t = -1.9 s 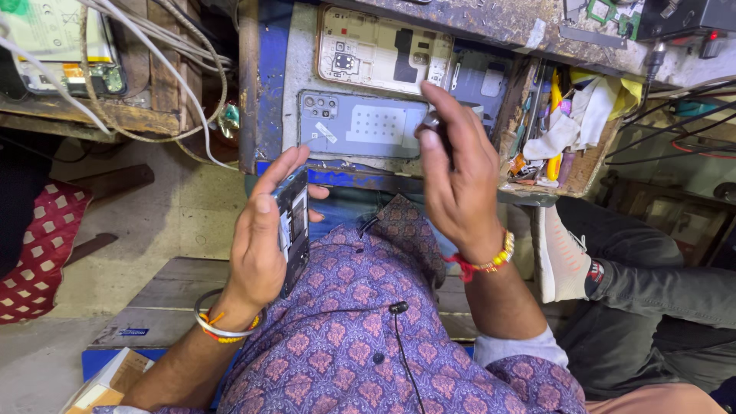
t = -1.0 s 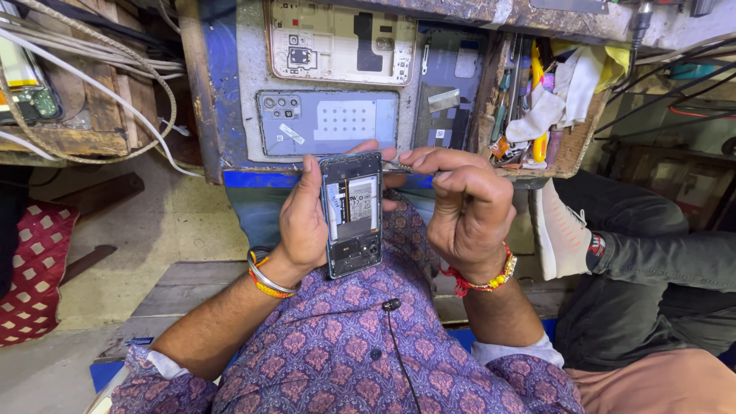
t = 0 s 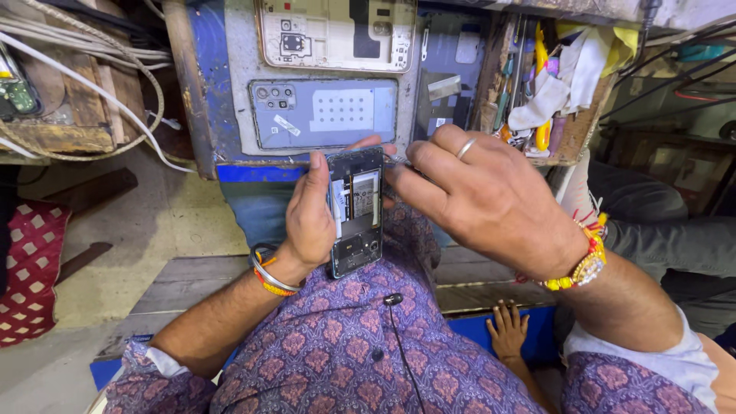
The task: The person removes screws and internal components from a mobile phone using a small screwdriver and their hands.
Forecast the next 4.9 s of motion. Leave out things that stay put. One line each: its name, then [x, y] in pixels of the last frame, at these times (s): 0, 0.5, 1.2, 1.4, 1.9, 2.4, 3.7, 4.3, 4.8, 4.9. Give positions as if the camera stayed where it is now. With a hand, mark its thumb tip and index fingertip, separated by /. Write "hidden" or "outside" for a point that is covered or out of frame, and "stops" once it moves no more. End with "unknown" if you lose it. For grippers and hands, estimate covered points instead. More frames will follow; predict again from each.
opened blue smartphone: [355, 212] [354, 211] [354, 209] [353, 210] [343, 217] [308, 203] [356, 213] stops
small silver screwdriver: [412, 167] [413, 160] [425, 174] [427, 168] [406, 149] [359, 146] [416, 170] [417, 171] [402, 173] [406, 169]
black plastic speaker module: [354, 161] [352, 160] [352, 158] [352, 159] [339, 170] [300, 152] [355, 162] [356, 163] [349, 160] [348, 160]
left hand: [310, 151]/[377, 139] [309, 148]/[376, 136] [306, 150]/[374, 135] [306, 149]/[375, 134] [291, 169]/[340, 124] [243, 147]/[307, 102] [310, 150]/[378, 140] [308, 152]/[378, 142] [305, 153]/[369, 139] [305, 154]/[369, 140]
right hand: [415, 204]/[411, 179] [408, 182]/[437, 164] [432, 194]/[429, 184] [448, 200]/[439, 185] [424, 167]/[429, 170] [372, 158]/[371, 155] [437, 185]/[452, 185] [429, 182]/[442, 183] [427, 204]/[427, 189] [423, 188]/[440, 179]

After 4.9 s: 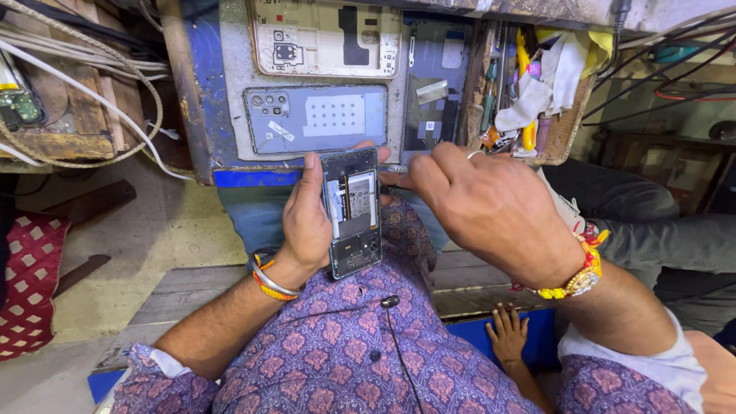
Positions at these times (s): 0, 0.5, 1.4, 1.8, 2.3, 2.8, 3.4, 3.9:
opened blue smartphone: [352, 213] [352, 214] [355, 214] [357, 213] [355, 214] [355, 213] [340, 228] [303, 236]
small silver screwdriver: [405, 169] [409, 170] [398, 169] [410, 170] [412, 178] [396, 186] [362, 145] [297, 104]
black plastic speaker module: [348, 162] [349, 162] [354, 164] [354, 162] [354, 164] [353, 162] [338, 175] [295, 185]
left hand: [306, 156]/[368, 143] [308, 153]/[372, 144] [312, 154]/[376, 144] [311, 155]/[375, 143] [311, 154]/[374, 143] [310, 152]/[374, 143] [295, 167]/[355, 168] [246, 180]/[315, 164]
right hand: [421, 187]/[437, 179] [407, 191]/[439, 177] [441, 196]/[408, 158] [429, 199]/[422, 167] [454, 193]/[424, 164] [390, 188]/[388, 167] [362, 151]/[363, 134] [305, 111]/[289, 93]

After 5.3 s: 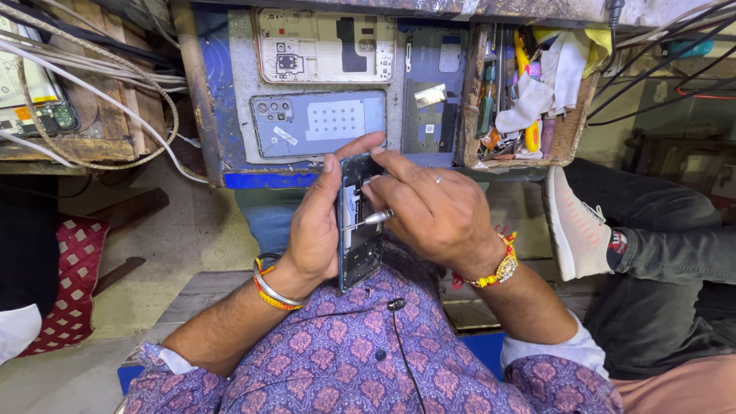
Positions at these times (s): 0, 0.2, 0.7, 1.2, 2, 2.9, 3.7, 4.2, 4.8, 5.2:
opened blue smartphone: [360, 221] [359, 225] [361, 225] [361, 224] [350, 227] [331, 232] [353, 235] [332, 171] [305, 156] [324, 169]
small silver screwdriver: [381, 216] [372, 217] [358, 217] [374, 208] [421, 142] [429, 128] [407, 185] [431, 192] [441, 209] [376, 239]
black plastic speaker module: [358, 167] [358, 171] [359, 172] [364, 169] [379, 148] [396, 113] [357, 114] stops
left hand: [326, 154]/[379, 140] [332, 164]/[375, 139] [333, 164]/[377, 135] [329, 160]/[375, 135] [305, 164]/[369, 150] [281, 170]/[351, 156] [323, 170]/[381, 160] [194, 166]/[317, 110] [242, 153]/[329, 95] [256, 161]/[354, 112]
right hand: [372, 197]/[381, 182] [379, 202]/[374, 186] [373, 203]/[381, 194] [375, 199]/[385, 193] [397, 146]/[395, 134] [409, 127]/[407, 106] [386, 193]/[387, 177] [416, 194]/[411, 183] [418, 202]/[412, 197] [354, 235]/[352, 199]

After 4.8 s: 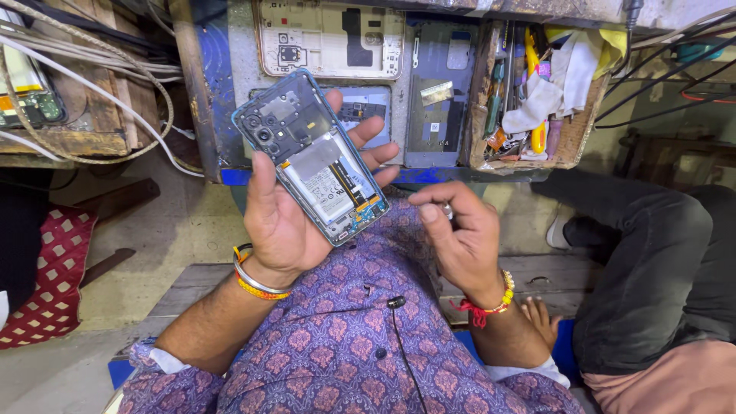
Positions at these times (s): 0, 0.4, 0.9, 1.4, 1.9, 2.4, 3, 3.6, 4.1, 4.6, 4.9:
opened blue smartphone: [311, 158] [331, 171] [342, 186] [346, 188] [330, 171] [334, 175] [344, 177] [343, 178] [338, 176] [343, 179] [347, 182]
small silver screwdriver: [447, 212] [382, 243] [386, 208] [470, 181] [417, 227] [411, 223] [409, 219] [409, 220] [424, 217] [441, 229] [432, 228]
left hand: [246, 155]/[336, 93] [261, 164]/[361, 111] [288, 172]/[374, 134] [301, 177]/[372, 136] [340, 196]/[353, 116] [355, 205]/[350, 121] [366, 213]/[356, 126] [361, 212]/[357, 127] [344, 201]/[359, 122] [351, 201]/[374, 125] [350, 204]/[382, 135]
right hand: [424, 204]/[418, 199] [359, 237]/[358, 202] [375, 207]/[359, 153] [441, 154]/[442, 132] [401, 217]/[405, 204] [396, 222]/[397, 204] [397, 222]/[397, 203] [396, 224]/[399, 205] [412, 217]/[410, 200] [417, 223]/[418, 208] [405, 227]/[403, 202]

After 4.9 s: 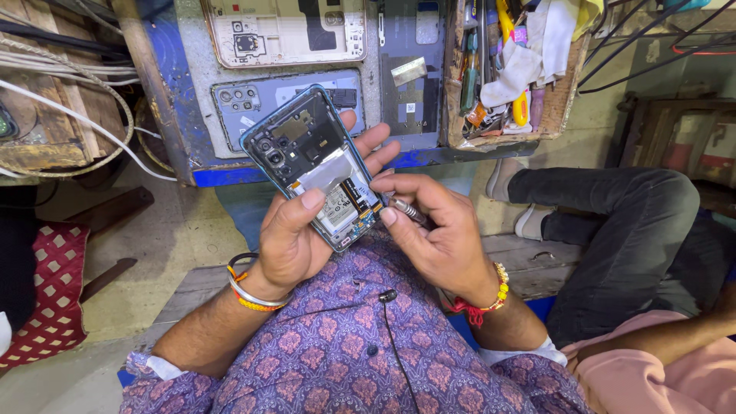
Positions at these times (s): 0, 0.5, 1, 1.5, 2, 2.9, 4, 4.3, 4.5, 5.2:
opened blue smartphone: [313, 168] [312, 167] [315, 166] [306, 166] [315, 174] [333, 178] [339, 204] stops
small silver screwdriver: [408, 209] [383, 218] [379, 222] [430, 189] [534, 88] [533, 48] stops
thin metal blade: hidden hidden hidden hidden hidden outside outside outside outside [570, 70]
left hand: [315, 191]/[350, 114] [292, 181]/[328, 110] [297, 180]/[330, 111] [252, 159]/[341, 111] [250, 165]/[344, 112] [254, 121]/[379, 106] [282, 158]/[382, 146] [287, 156]/[385, 147] [289, 158]/[385, 147] [286, 163]/[383, 152]
right hand: [383, 211]/[379, 184] [370, 218]/[371, 200] [373, 221]/[373, 201] [413, 188]/[419, 165] [533, 89]/[550, 62] [373, 225]/[364, 215] outside outside outside [576, 79]/[590, 68]

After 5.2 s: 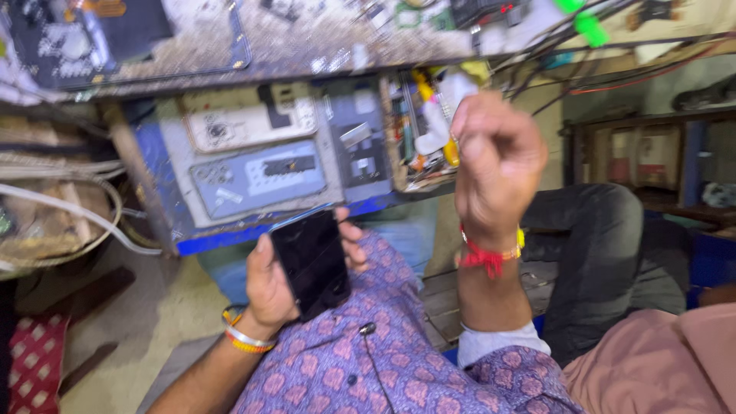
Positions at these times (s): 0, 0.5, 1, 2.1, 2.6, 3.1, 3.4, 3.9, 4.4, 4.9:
opened blue smartphone: [311, 262] [323, 271] [327, 271] [330, 282] [337, 282] [329, 281] [328, 283] [330, 279] stops
thin metal blade: [458, 136] [355, 224] [355, 228] [364, 246] [376, 270] [364, 253] [361, 256] [354, 256] stops
left hand: [258, 234]/[342, 210] [266, 242]/[349, 214] [274, 252]/[348, 217] [280, 269]/[354, 230] [293, 284]/[364, 245] [286, 251]/[327, 227] [286, 251]/[316, 235] [358, 283]/[330, 247] [354, 280]/[322, 248] [353, 276]/[319, 243]
right hand: [467, 140]/[474, 131] [372, 237]/[368, 223] [368, 236]/[366, 225] [375, 245]/[370, 245] [388, 268]/[383, 264] [375, 252]/[367, 246] [374, 253]/[365, 248] [366, 250]/[358, 245] [356, 254]/[350, 248] [360, 252]/[358, 240]

